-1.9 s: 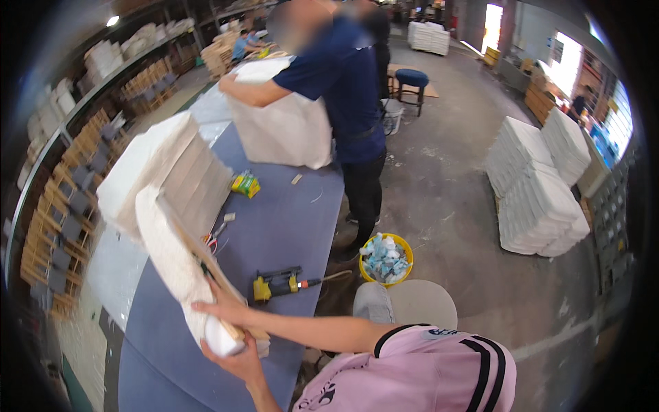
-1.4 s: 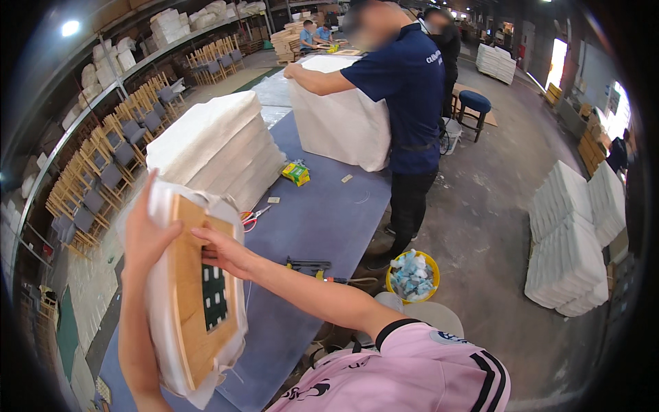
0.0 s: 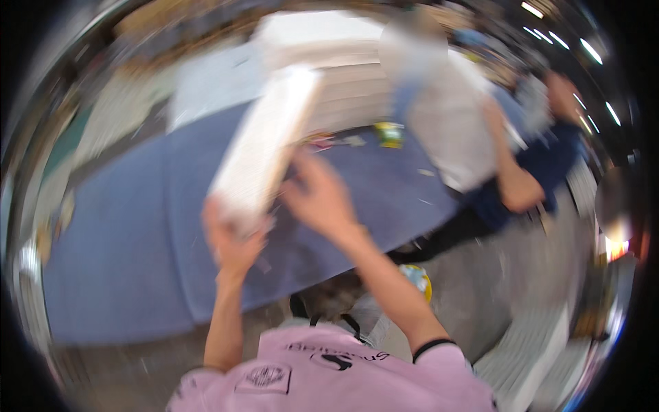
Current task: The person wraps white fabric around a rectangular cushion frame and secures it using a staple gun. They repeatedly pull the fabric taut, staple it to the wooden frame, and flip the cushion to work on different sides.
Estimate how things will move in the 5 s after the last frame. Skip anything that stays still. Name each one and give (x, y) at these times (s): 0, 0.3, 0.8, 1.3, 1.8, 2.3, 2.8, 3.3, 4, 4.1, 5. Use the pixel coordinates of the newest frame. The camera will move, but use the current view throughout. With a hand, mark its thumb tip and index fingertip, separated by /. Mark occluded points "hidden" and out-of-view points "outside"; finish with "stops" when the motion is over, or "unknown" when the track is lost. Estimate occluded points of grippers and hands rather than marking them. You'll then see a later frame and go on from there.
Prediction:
white fabric seat cushion with wooden frame: (266, 149) (241, 196) (231, 196) (253, 167) (283, 145) (280, 146) (233, 183) (226, 195) (219, 184) (222, 185) (230, 171)
left hand: (262, 221)/(214, 197) (266, 248)/(202, 223) (261, 230)/(190, 209) (244, 242)/(219, 214) (248, 213)/(252, 182) (251, 128)/(252, 99) (246, 140)/(247, 108) (258, 139)/(261, 114) (227, 200)/(229, 186) (226, 200)/(229, 185) (237, 225)/(203, 187)
right hand: (287, 187)/(292, 155) (264, 222)/(269, 224) (249, 225)/(266, 233) (232, 226)/(255, 227) (265, 164)/(263, 129) (255, 145)/(270, 109) (247, 195)/(244, 194) (229, 222)/(251, 229) (241, 213)/(242, 214) (235, 218)/(234, 213) (249, 213)/(252, 228)

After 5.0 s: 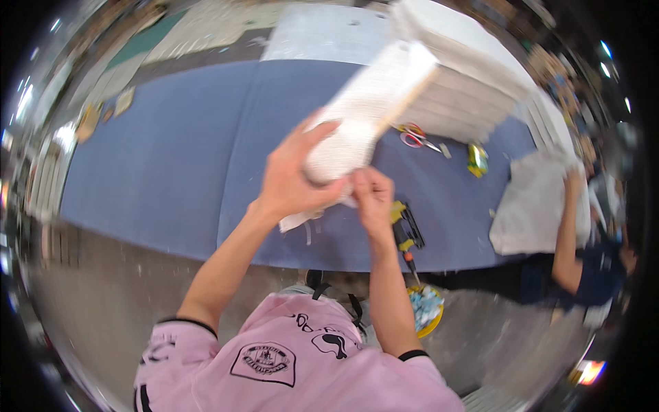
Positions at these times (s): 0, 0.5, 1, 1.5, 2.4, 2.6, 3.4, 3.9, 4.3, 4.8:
white fabric seat cushion with wooden frame: (366, 124) (336, 107) (351, 92) (348, 92) (357, 115) (333, 123) (341, 125) (335, 122) (347, 134) (332, 134)
small beige block: (445, 150) (445, 150) (445, 150) (445, 190) (431, 189) (397, 159) (378, 163) (415, 157) (371, 137) (334, 150)
left hand: (339, 179)/(331, 122) (270, 119)/(253, 91) (273, 111)/(255, 88) (251, 124)/(249, 115) (357, 167)/(336, 115) (350, 159)/(286, 96) (356, 169)/(300, 99) (356, 169)/(295, 86) (366, 176)/(295, 92) (368, 177)/(290, 93)
right hand: (355, 175)/(347, 189) (407, 208)/(395, 218) (441, 155)/(447, 153) (437, 196)/(445, 189) (429, 180)/(434, 168) (369, 163)/(379, 148) (349, 171)/(360, 169) (401, 163)/(407, 152) (376, 146)/(368, 120) (350, 150)/(338, 124)

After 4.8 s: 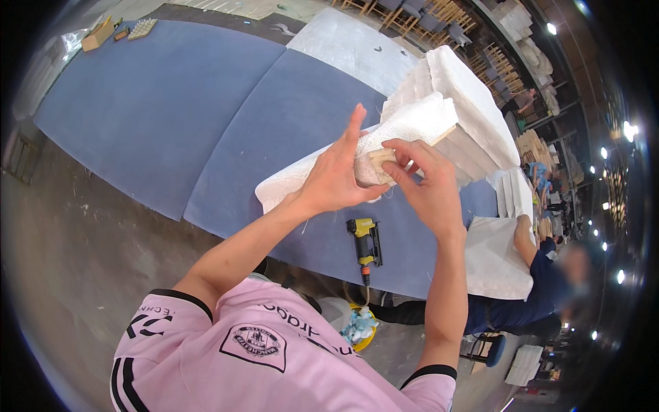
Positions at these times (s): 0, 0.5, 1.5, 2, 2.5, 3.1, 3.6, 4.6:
white fabric seat cushion with wooden frame: (371, 149) (360, 150) (377, 130) (378, 128) (373, 128) (372, 126) (374, 146) (326, 150)
yellow and black pneumatic staple gun: (364, 242) (364, 242) (364, 242) (366, 238) (400, 186) (382, 171) (353, 237) (397, 249)
small beige block: (382, 163) (376, 158) (409, 200) (409, 200) hidden hidden hidden hidden
left hand: (380, 191)/(355, 105) (382, 190)/(357, 105) (342, 128)/(341, 87) (356, 125)/(353, 81) (352, 127)/(341, 86) (346, 128)/(341, 85) (319, 163)/(314, 102) (396, 86)/(395, 80)
right hand: (388, 167)/(387, 146) (387, 165)/(381, 145) (342, 219)/(349, 213) (357, 238)/(378, 225) (373, 189)/(380, 180) (351, 175)/(363, 160) (333, 231)/(346, 218) (373, 159)/(400, 137)

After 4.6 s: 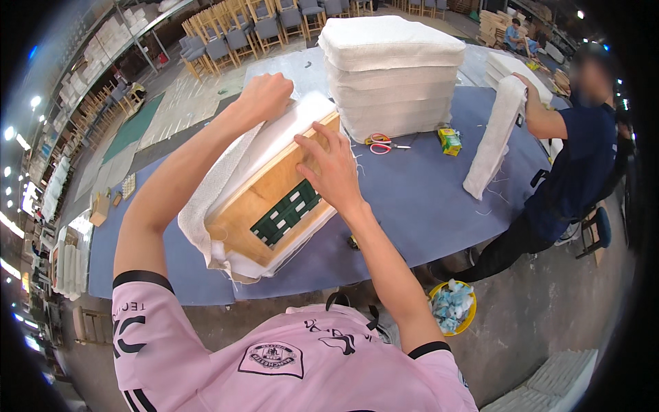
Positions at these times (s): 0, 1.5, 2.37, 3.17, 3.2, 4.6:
white fabric seat cushion with wooden frame: (268, 191) (284, 190) (292, 191) (314, 171) (314, 171) (250, 145)
left hand: (283, 103)/(280, 98) (323, 121)/(316, 97) (334, 150)/(350, 126) (342, 180)/(376, 154) (344, 179)/(381, 159) (241, 82)/(242, 88)
right hand: (304, 169)/(300, 139) (310, 152)/(312, 136) (362, 124)/(352, 155) (379, 176)/(369, 212) (378, 177)/(369, 212) (351, 228)/(349, 221)

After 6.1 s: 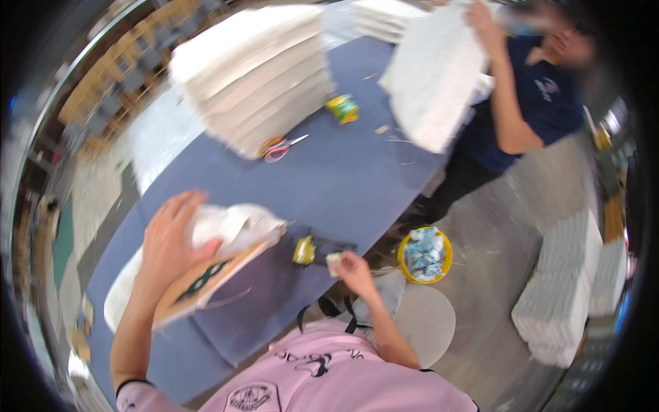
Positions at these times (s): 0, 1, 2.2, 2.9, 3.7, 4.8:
white fabric seat cushion with wooden frame: (196, 263) (188, 272) (210, 281) (206, 282) (206, 274) (175, 248)
yellow and black pneumatic staple gun: (319, 251) (319, 251) (319, 251) (319, 251) (319, 251) (296, 211)
small beige block: (336, 265) hidden (296, 263) (255, 266) (256, 259) hidden
left hand: (214, 239)/(205, 202) (215, 275)/(226, 243) (255, 286)/(202, 221) (263, 293)/(208, 227) (265, 287)/(215, 219) (205, 203)/(209, 180)
right hand: (334, 264)/(336, 264) (227, 247)/(236, 277) (298, 262)/(292, 249) (257, 263)/(248, 243) (257, 258)/(247, 238) (289, 223)/(297, 186)

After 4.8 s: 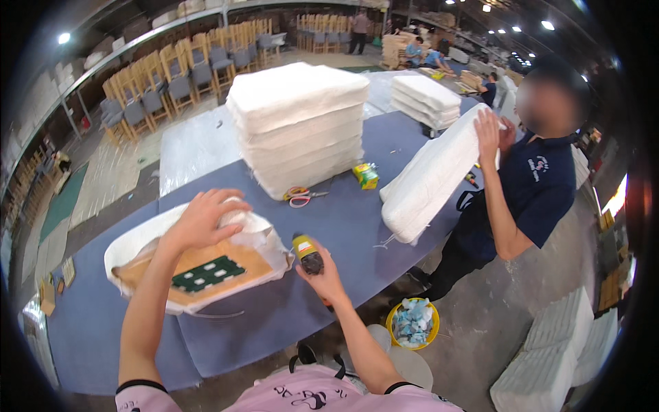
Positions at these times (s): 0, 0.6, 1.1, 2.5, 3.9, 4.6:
white fabric seat cushion with wooden frame: (201, 257) (188, 259) (197, 260) (219, 296) (249, 287) (254, 289)
yellow and black pneumatic staple gun: (309, 257) (265, 260) (265, 257) (322, 296) stops
left hand: (239, 229)/(247, 211) (234, 229)/(253, 209) (229, 229)/(245, 200) (177, 302)/(185, 298) (210, 295)/(197, 287) (175, 310)/(180, 315)
right hand: (299, 267)/(313, 237) (250, 274)/(261, 241) (248, 270)/(256, 240) (257, 270)/(260, 243) (301, 292)/(302, 274) (306, 316)/(323, 298)

